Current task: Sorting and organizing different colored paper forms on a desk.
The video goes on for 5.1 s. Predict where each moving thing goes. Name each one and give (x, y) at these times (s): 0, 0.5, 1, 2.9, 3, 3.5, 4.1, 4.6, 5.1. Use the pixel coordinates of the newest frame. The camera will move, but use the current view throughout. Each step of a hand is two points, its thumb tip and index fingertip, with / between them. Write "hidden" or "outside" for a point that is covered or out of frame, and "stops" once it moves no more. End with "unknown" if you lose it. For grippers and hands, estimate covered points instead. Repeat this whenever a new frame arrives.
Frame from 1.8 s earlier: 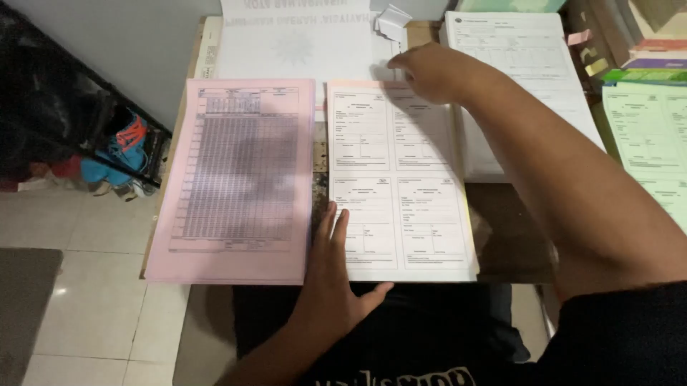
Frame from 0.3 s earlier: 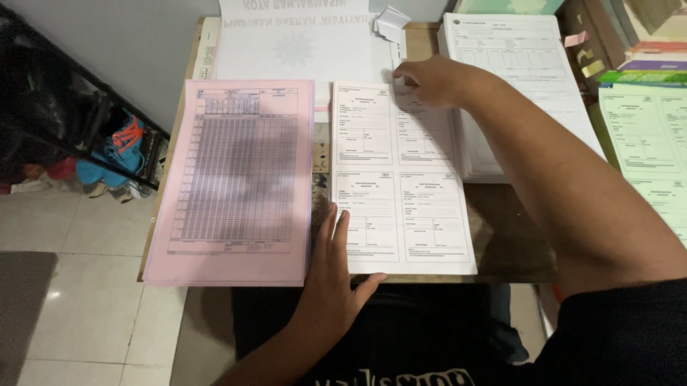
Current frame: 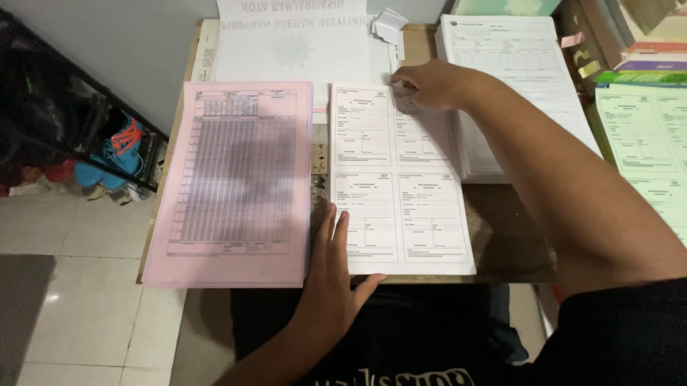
green four-panel form: (653, 154) (653, 154) (653, 154) (635, 158) (588, 164) (394, 187) (385, 195) (384, 196) (391, 185)
pink form with dense grid: (235, 180) (235, 180) (235, 180) (235, 180) (235, 180) (224, 190) (224, 189) (228, 189) (243, 191)
left hand: (383, 276)/(347, 216) (383, 276)/(346, 214) (394, 293)/(344, 218) (243, 307)/(243, 275) (239, 307)/(244, 280) (228, 300)/(234, 280) (237, 294)/(235, 271) (220, 277)/(211, 269) (276, 306)/(292, 279)
right hand: (420, 92)/(394, 84) (425, 95)/(391, 82) (465, 141)/(435, 101) (619, 254)/(653, 247) (575, 264)/(590, 246) (406, 252)/(387, 227) (369, 264)/(355, 239) (345, 298)/(324, 277) (358, 280)/(354, 246)

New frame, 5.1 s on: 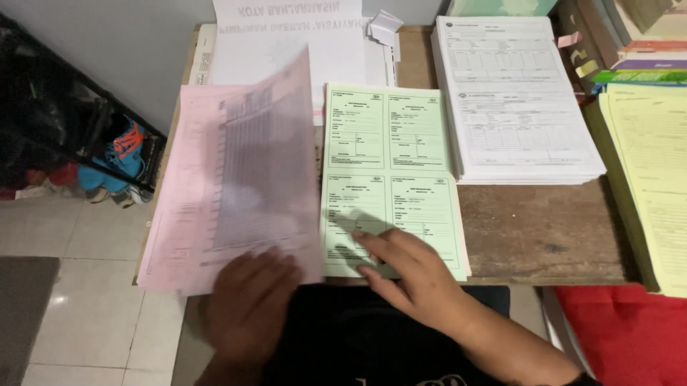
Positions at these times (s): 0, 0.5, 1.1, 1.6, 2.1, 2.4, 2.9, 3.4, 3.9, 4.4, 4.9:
green four-panel form: (391, 178) (315, 163) (315, 163) (315, 163) (318, 169) (317, 172) (318, 170) hidden hidden hidden hidden
pink form with dense grid: (258, 177) (357, 204) (390, 186) (388, 189) (393, 182) (389, 182) stops
left hand: (283, 297)/(297, 271) (350, 279)/(360, 272) (372, 280)/(367, 255) (388, 288)/(361, 245) (386, 282)/(367, 252) (384, 279)/(366, 253) (382, 279)/(363, 251) (383, 280)/(364, 248) (385, 281)/(355, 232) (381, 278)/(353, 230) (375, 282)/(350, 232)
right hand: (362, 270)/(357, 237) (425, 280)/(417, 257) (469, 278)/(464, 261) (420, 211)/(418, 184) (346, 146)/(314, 133) (339, 147)/(308, 136) (340, 137)/(315, 122) (338, 135)/(318, 129) (357, 92)/(348, 79) (368, 106)/(344, 82) (387, 108)/(362, 83)

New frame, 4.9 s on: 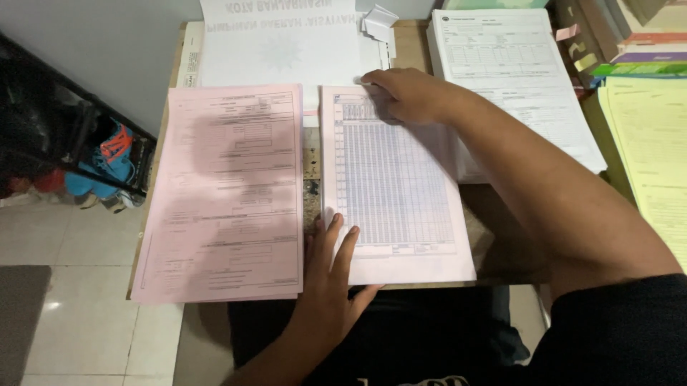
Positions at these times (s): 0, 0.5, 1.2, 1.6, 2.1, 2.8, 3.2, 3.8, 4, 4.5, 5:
left hand: (383, 284)/(357, 233) (387, 288)/(361, 239) (377, 290)/(348, 237) (378, 292)/(347, 238) (379, 299)/(348, 238) (379, 300)/(349, 239) (380, 299)/(350, 242) stops
right hand: (392, 104)/(365, 78) (460, 128)/(432, 115) (469, 184)/(457, 144) (472, 181)/(455, 147) (473, 188)/(453, 145) (473, 183)/(452, 155) (474, 189)/(451, 162) (472, 189)/(451, 162) (471, 188)/(451, 161) (471, 185)/(455, 156) (467, 183)/(452, 167)

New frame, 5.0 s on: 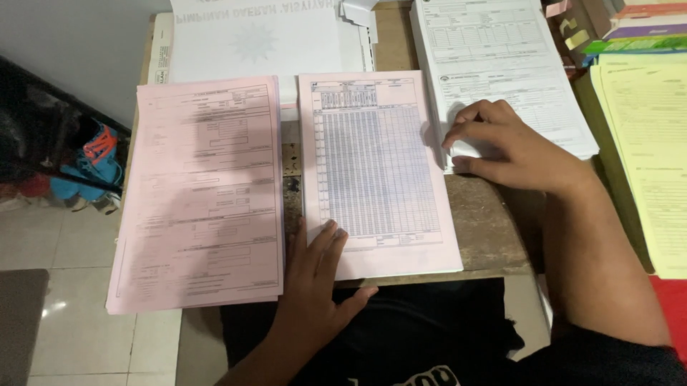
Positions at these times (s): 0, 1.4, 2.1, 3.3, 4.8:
white two-section form with round logos: (499, 72) (501, 71) (502, 71) (437, 129) (375, 179)
left hand: (375, 288)/(346, 237) (378, 288)/(347, 240) (378, 287)/(347, 239) (374, 284)/(337, 229) (369, 287)/(312, 229)
right hand: (458, 169)/(443, 153) (469, 164)/(451, 142) (470, 167)/(454, 144) (407, 208)/(401, 203) (299, 137)/(284, 125)

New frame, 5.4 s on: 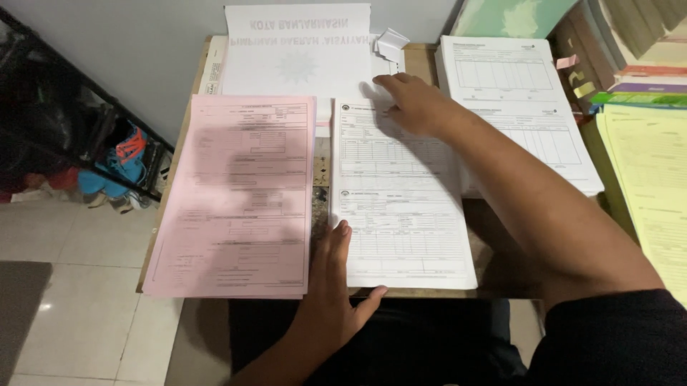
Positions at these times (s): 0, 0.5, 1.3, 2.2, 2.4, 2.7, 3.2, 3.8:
right hand: (391, 112)/(376, 80) (404, 106)/(385, 77) (464, 154)/(439, 120) (636, 269)/(653, 258) (639, 256)/(645, 260) (644, 227)/(663, 215) (606, 148)/(625, 131) (621, 136)/(629, 141)

